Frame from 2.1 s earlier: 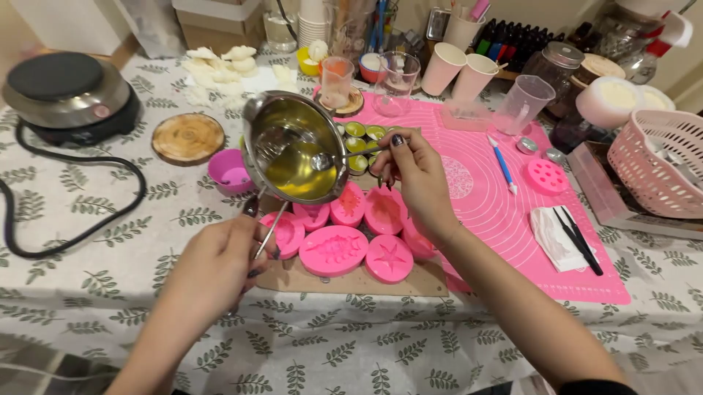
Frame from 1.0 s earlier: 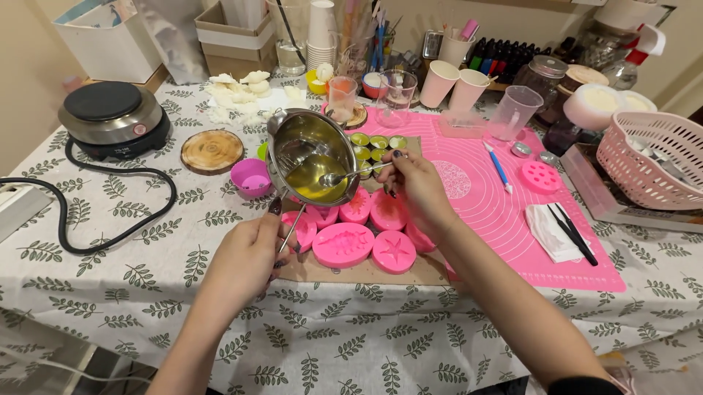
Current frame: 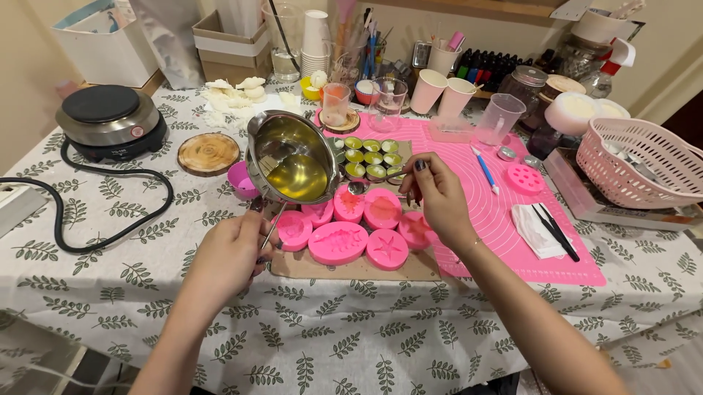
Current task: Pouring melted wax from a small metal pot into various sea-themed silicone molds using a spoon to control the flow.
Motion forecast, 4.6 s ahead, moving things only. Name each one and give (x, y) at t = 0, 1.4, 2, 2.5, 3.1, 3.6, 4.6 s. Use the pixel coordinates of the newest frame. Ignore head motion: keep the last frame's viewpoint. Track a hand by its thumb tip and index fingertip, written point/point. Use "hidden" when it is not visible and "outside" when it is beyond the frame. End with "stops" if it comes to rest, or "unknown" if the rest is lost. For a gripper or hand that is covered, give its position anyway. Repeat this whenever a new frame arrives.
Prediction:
left hand: (255, 212)/(270, 245) (240, 214)/(257, 249) (235, 215)/(253, 245) (232, 215)/(250, 245) (236, 216)/(253, 250) (231, 215)/(249, 247) (236, 218)/(254, 250)
right hand: (419, 165)/(407, 172) (346, 154)/(337, 159) (388, 156)/(378, 161) (372, 170)/(363, 175) (345, 154)/(335, 161) (372, 161)/(362, 164) (349, 161)/(339, 166)

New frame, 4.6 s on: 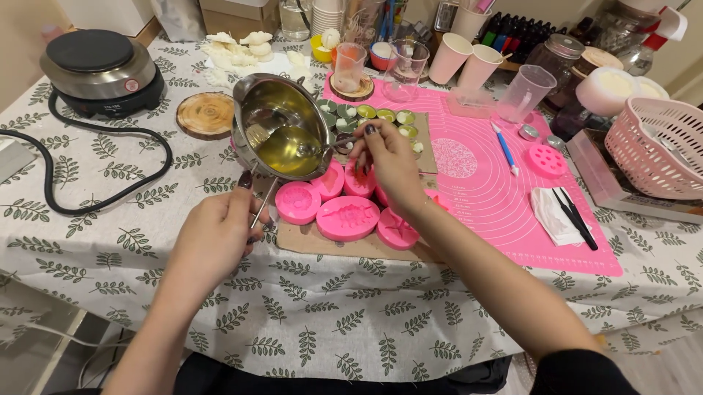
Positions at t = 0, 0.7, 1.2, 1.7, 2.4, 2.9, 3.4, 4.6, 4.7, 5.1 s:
right hand: (369, 130)/(357, 135) (402, 144)/(389, 146) (380, 145)/(368, 145) (379, 140)/(367, 142) (390, 145)/(379, 149) (369, 141)/(358, 144) (401, 144)/(388, 148) (397, 142)/(384, 144) (395, 141)/(381, 146) (368, 128)/(355, 132)

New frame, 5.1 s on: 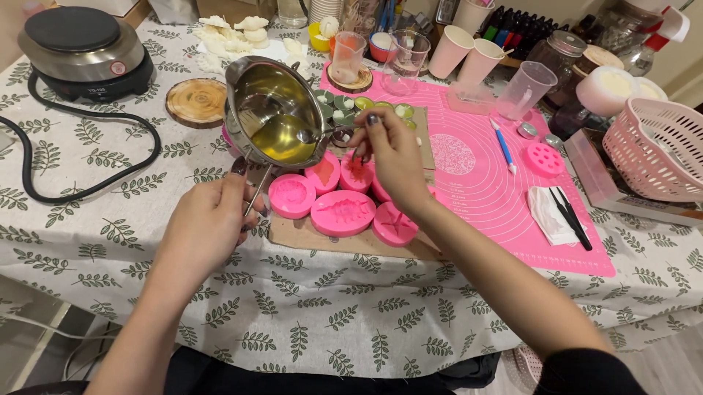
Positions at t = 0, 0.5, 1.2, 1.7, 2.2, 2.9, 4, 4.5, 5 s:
left hand: (238, 173)/(256, 209) (235, 170)/(254, 207) (239, 168)/(256, 208) (238, 168)/(255, 207) (239, 169)/(257, 204) (216, 167)/(241, 204) (186, 208)/(206, 253) (184, 214)/(206, 255) (187, 212)/(201, 256)
right hand: (371, 119)/(358, 122) (387, 128)/(374, 131) (372, 125)/(360, 127) (388, 129)/(375, 130) (401, 142)/(388, 144) (373, 99)/(359, 102) (342, 140)/(328, 143) (376, 143)/(361, 148) (337, 135)/(323, 139)

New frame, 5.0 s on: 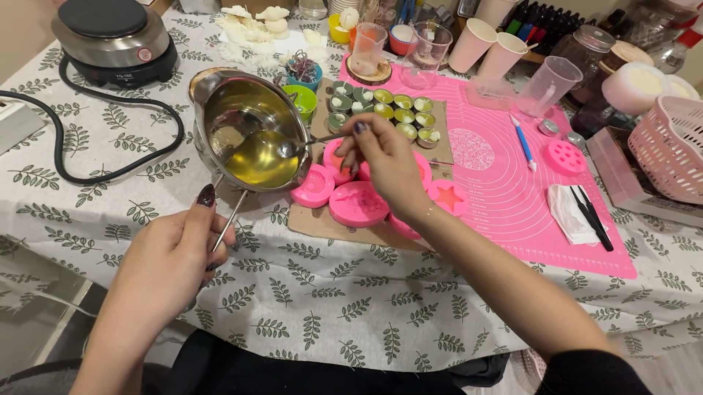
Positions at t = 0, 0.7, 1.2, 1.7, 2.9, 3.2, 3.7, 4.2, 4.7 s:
right hand: (360, 128)/(345, 132) (388, 144)/(374, 148) (363, 128)/(348, 132) (369, 140)/(354, 144) (369, 146)/(355, 148) (394, 152)/(378, 155) (351, 142)/(334, 146) (390, 152)/(375, 154) (357, 140)/(341, 142)

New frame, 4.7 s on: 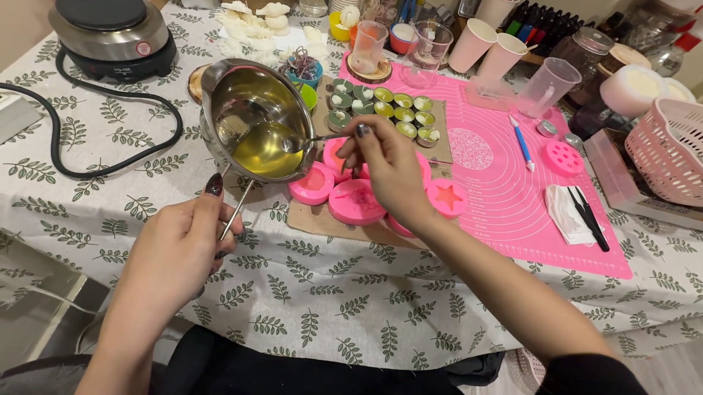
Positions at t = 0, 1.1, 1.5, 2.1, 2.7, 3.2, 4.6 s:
right hand: (362, 132)/(346, 133) (360, 137)/(346, 137) (364, 139)/(349, 143) (394, 146)/(378, 146) (365, 143)/(351, 146) (389, 160)/(373, 162) (396, 158)/(382, 158)

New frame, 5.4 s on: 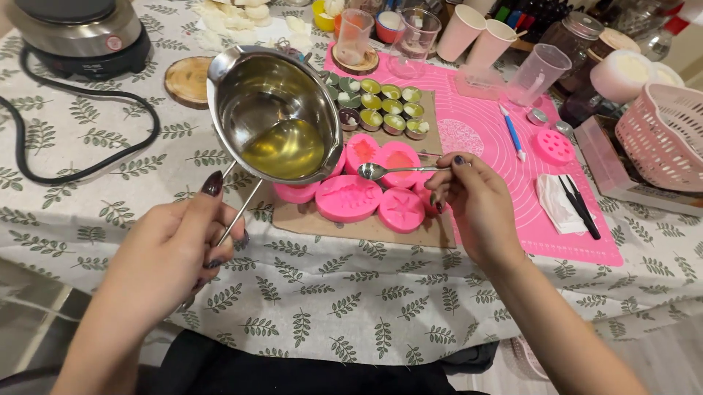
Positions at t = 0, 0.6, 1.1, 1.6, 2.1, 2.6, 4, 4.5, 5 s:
left hand: (215, 194)/(236, 237) (243, 197)/(254, 244) (240, 203)/(250, 240) (242, 201)/(251, 238) (251, 198)/(252, 235) (246, 206)/(251, 240) stops
right hand: (461, 161)/(442, 165) (416, 127)/(398, 130) (410, 145)/(395, 147) (449, 168)/(432, 169) (443, 138)/(424, 141) (403, 142)/(386, 147) (408, 150)/(391, 152) (452, 163)/(434, 164) (425, 144)/(406, 147)

